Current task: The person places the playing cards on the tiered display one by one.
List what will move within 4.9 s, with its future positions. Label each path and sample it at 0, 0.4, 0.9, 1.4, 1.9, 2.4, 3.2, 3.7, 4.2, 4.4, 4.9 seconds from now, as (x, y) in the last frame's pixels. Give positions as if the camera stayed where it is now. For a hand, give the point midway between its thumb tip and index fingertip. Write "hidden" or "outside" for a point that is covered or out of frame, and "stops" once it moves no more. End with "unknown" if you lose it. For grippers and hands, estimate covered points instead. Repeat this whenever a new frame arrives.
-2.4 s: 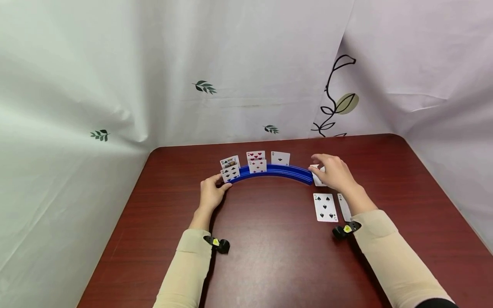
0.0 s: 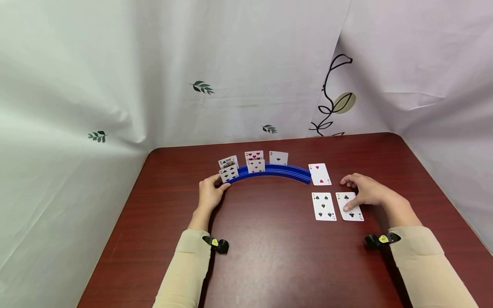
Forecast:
three of clubs playing card: (349, 206) (349, 204) (349, 193) (347, 177) (341, 168) (330, 162) (314, 159) (307, 161) (299, 161) (296, 162) (292, 163)
right hand: (342, 199) (346, 202) (347, 190) (349, 171) (343, 162) (337, 156) (323, 157) (316, 157) (308, 159) (304, 160) (298, 160)

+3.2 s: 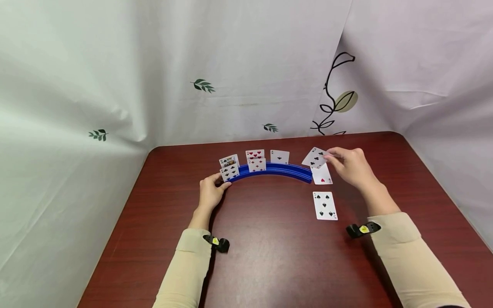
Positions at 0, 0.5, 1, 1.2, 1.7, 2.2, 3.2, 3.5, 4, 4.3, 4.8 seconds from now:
three of clubs playing card: (315, 158) (308, 160) (301, 161) (298, 161) (293, 162) (287, 163) (282, 165) stops
right hand: (324, 156) (317, 157) (309, 158) (305, 159) (299, 159) (291, 160) (285, 164) (290, 167) (301, 164) (306, 162) (314, 162)

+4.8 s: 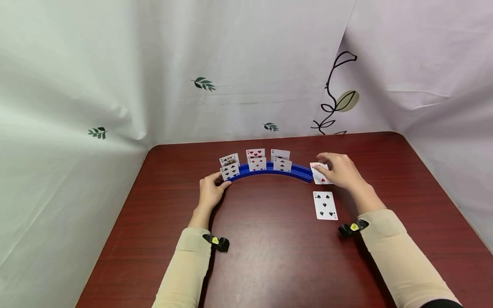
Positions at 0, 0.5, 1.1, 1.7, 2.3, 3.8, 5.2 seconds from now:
two of hearts playing card: (320, 173) (321, 173) (320, 172) (326, 173) (324, 164) (309, 157) (305, 161)
right hand: (315, 162) (318, 170) (318, 171) (325, 166) (329, 156) (312, 151) (307, 161)

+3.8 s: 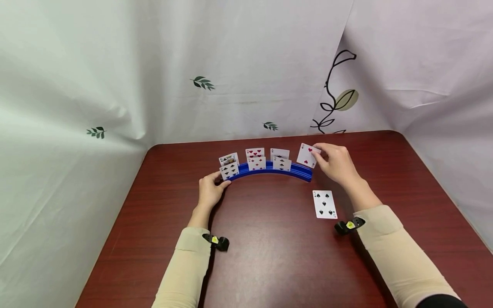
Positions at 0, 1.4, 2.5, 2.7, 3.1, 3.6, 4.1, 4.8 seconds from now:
five of spades playing card: (324, 204) (324, 204) (324, 204) (324, 204) (325, 204) (323, 203) (315, 184) (306, 169)
right hand: (312, 150) (307, 160) (316, 186) (317, 191) (321, 200) (325, 201) (317, 178) (311, 167)

